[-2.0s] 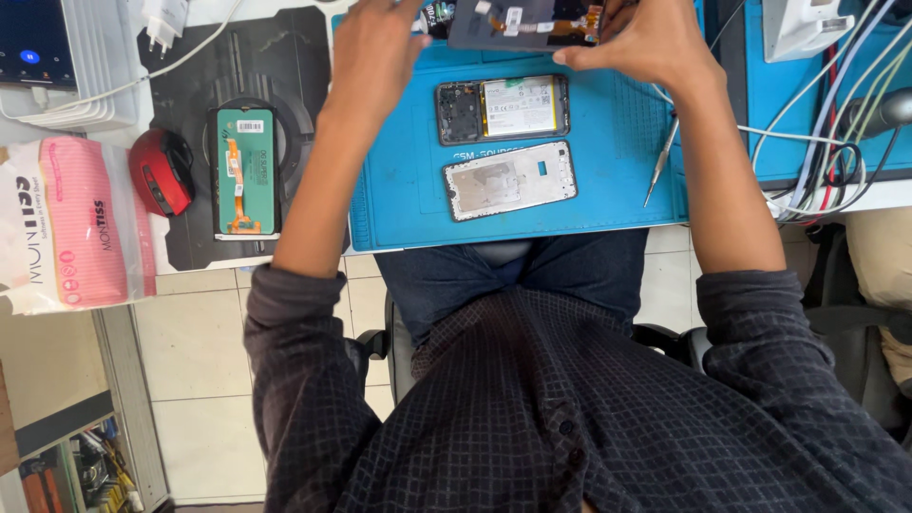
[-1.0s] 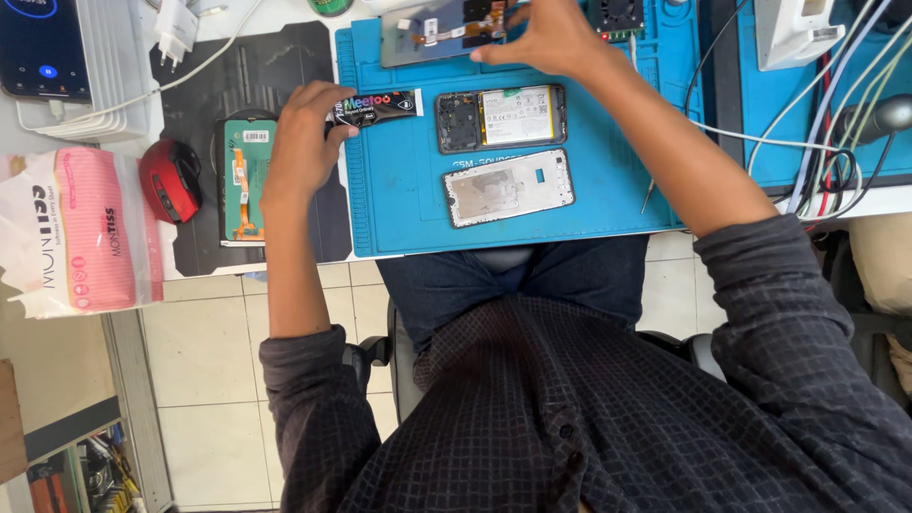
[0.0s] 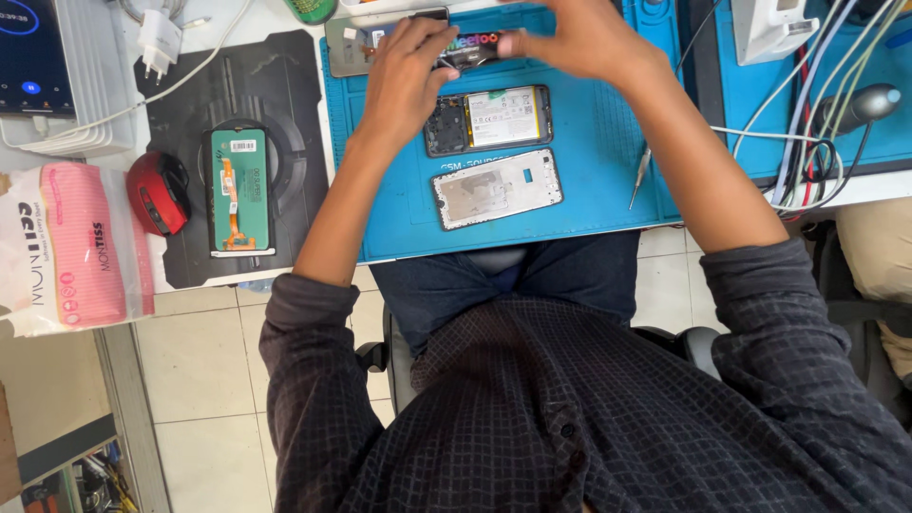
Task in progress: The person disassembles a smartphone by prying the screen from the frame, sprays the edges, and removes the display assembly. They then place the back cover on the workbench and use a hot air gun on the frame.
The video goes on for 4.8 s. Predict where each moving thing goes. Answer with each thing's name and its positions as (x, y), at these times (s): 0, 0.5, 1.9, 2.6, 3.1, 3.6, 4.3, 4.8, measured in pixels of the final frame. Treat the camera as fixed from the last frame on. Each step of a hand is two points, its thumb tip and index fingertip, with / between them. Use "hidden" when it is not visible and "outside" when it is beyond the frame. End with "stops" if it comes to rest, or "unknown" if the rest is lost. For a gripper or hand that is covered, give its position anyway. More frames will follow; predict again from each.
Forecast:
black Meetoo glue tube: (470, 50) (504, 49) (484, 40) (480, 33) (474, 29) (474, 28) (478, 16) (478, 16)
tan-backed phone display: (356, 46) (410, 42) (298, 187) (276, 176) (282, 192) stops
green-backed phone display: (239, 191) (239, 191) (239, 191) (239, 191) (215, 179) (216, 182) (153, 145) (490, 116)
left hand: (454, 75)/(455, 29) (416, 91)/(409, 20) (259, 225)/(275, 199) (308, 220)/(299, 185) (249, 212)/(189, 195) (255, 211)/(171, 185) (153, 159)/(129, 150) (478, 127)/(470, 107)
right hand: (510, 54)/(516, 9) (531, 63)/(515, 26) (523, 53)/(512, 21) (512, 54)/(504, 20) (512, 51)/(499, 17) (513, 52)/(502, 20) (537, 133)/(534, 120) (518, 155)/(519, 119)

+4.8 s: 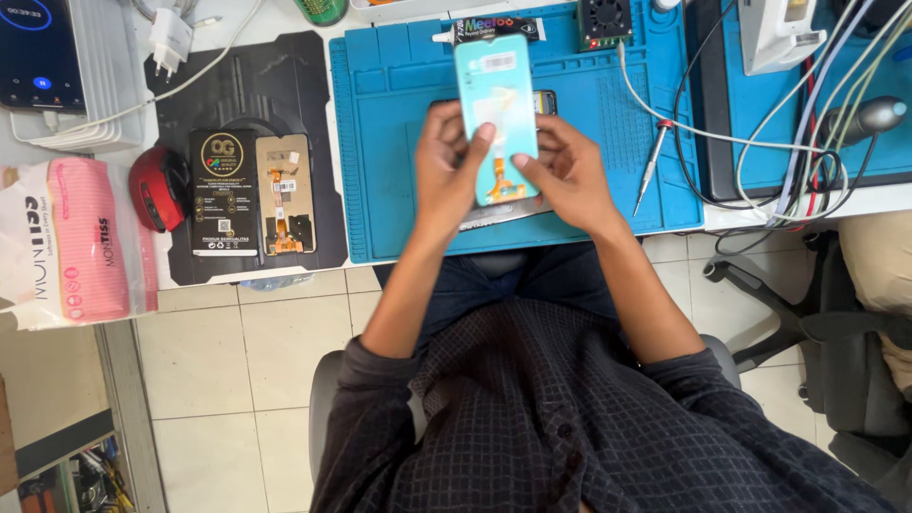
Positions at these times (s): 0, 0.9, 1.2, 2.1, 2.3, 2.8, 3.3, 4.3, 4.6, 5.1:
green-backed phone display: (497, 120) (505, 122) (506, 105) (515, 94) (509, 97) (465, 104) (371, 155) (393, 145) stops
silver phone midframe: (506, 214) (506, 214) (506, 214) (506, 214) (506, 214) (506, 214) (501, 180) (505, 171) stops
left hand: (483, 128)/(475, 108) (496, 147)/(482, 110) (492, 142)/(479, 102) (454, 134)/(452, 131) (426, 110)/(440, 140) (438, 112)/(442, 100) (344, 148)/(351, 139) (424, 162)/(405, 127) (503, 217)/(480, 146) (503, 219)/(481, 158)
right hand: (523, 157)/(524, 121) (520, 165)/(522, 128) (524, 157)/(525, 125) (529, 143)/(533, 119) (524, 151)/(525, 124) (532, 141)/(519, 116) (532, 215)/(528, 159) (539, 215)/(523, 174) (535, 214)/(521, 181) (531, 199)/(519, 180)

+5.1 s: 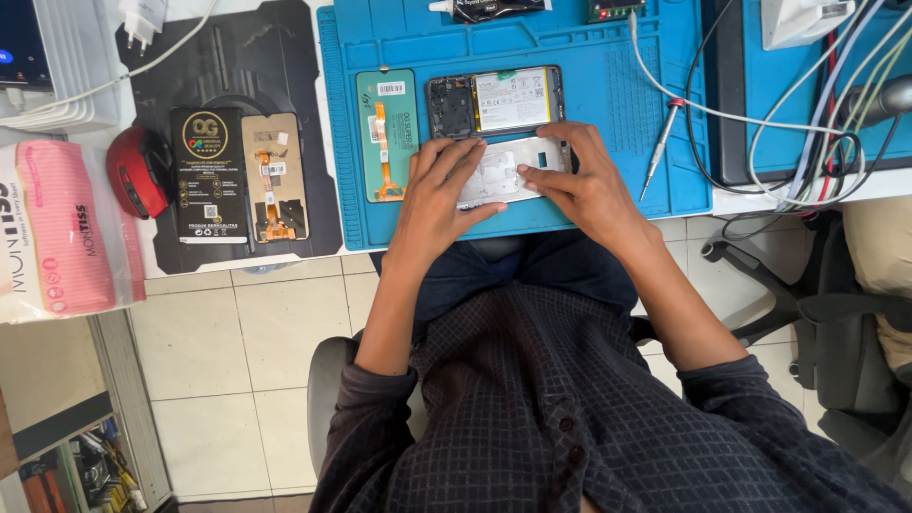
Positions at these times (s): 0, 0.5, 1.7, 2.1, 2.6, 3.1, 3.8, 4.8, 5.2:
right hand: (533, 191)/(521, 170) (529, 191)/(518, 167) (519, 213)/(521, 172) stops

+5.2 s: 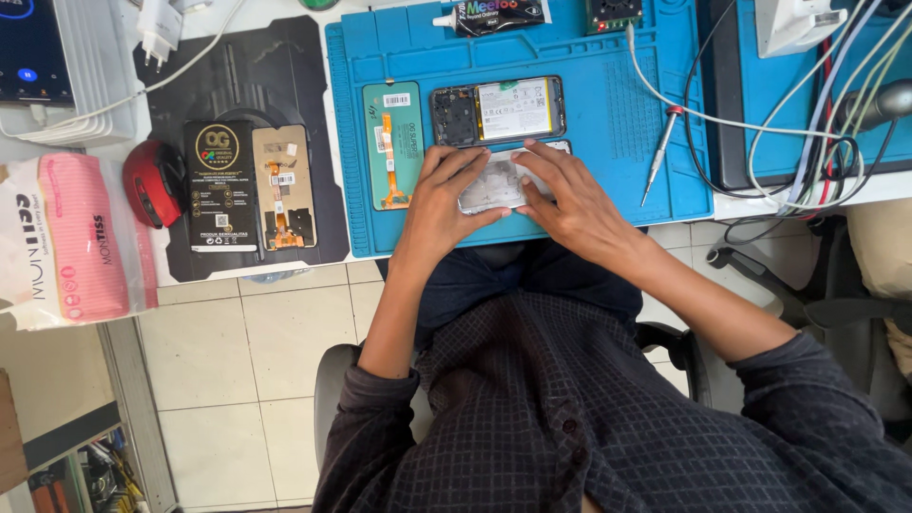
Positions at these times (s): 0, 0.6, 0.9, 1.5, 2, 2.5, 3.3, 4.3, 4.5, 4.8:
right hand: (522, 212)/(525, 182) (527, 203)/(524, 180) (530, 191)/(520, 172) (528, 177)/(523, 172) (536, 185)/(524, 180) (528, 181)/(521, 171) (538, 180)/(520, 180) (523, 182)/(514, 174) (528, 196)/(516, 181) (525, 203)/(515, 183)

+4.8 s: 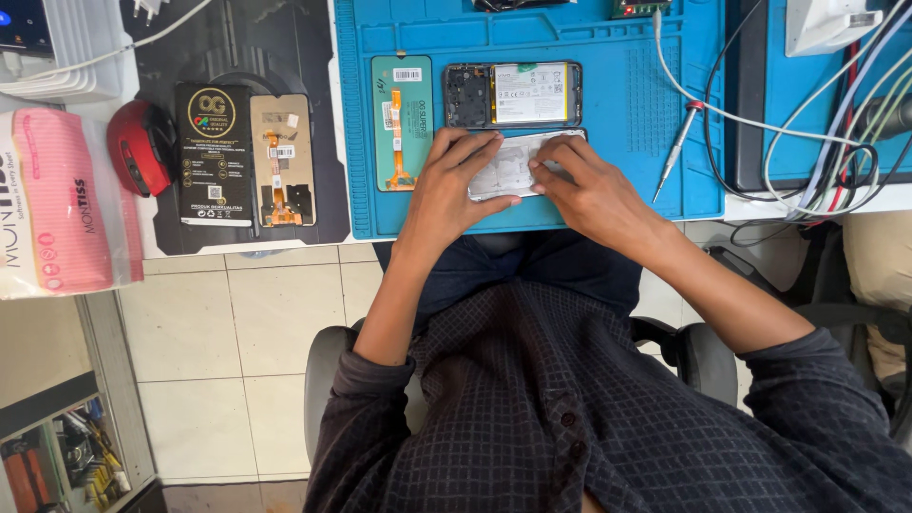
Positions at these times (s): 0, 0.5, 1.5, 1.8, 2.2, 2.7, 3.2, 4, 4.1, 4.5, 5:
right hand: (540, 192)/(531, 170) (525, 206)/(538, 156) stops

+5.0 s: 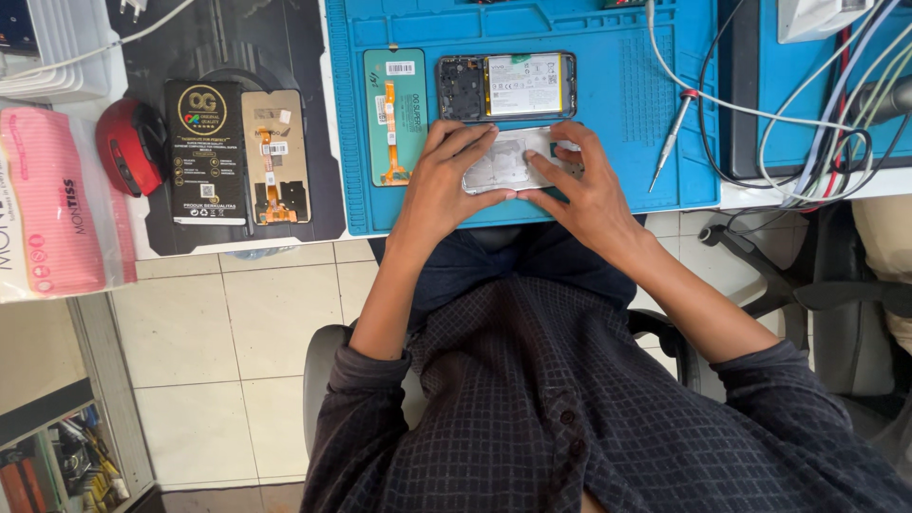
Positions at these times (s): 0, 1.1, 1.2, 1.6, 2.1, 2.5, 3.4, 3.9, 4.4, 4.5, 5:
left hand: (510, 199)/(494, 131) (511, 201)/(493, 131) (511, 201)/(494, 133) (512, 200)/(496, 132) (511, 200)/(496, 132) (510, 201)/(494, 133) (512, 206)/(496, 129) (523, 190)/(516, 152) (533, 193)/(531, 167) (534, 194)/(526, 170) (531, 193)/(519, 164)
right hand: (525, 198)/(532, 160) (538, 171)/(532, 162) (537, 170)/(535, 163) (547, 163)/(537, 154) (542, 160)/(539, 151) (537, 167)/(531, 158) (564, 116)/(563, 117) (572, 103)/(575, 103) (585, 98)/(585, 121) (581, 101)/(585, 125) (576, 106)/(574, 109)

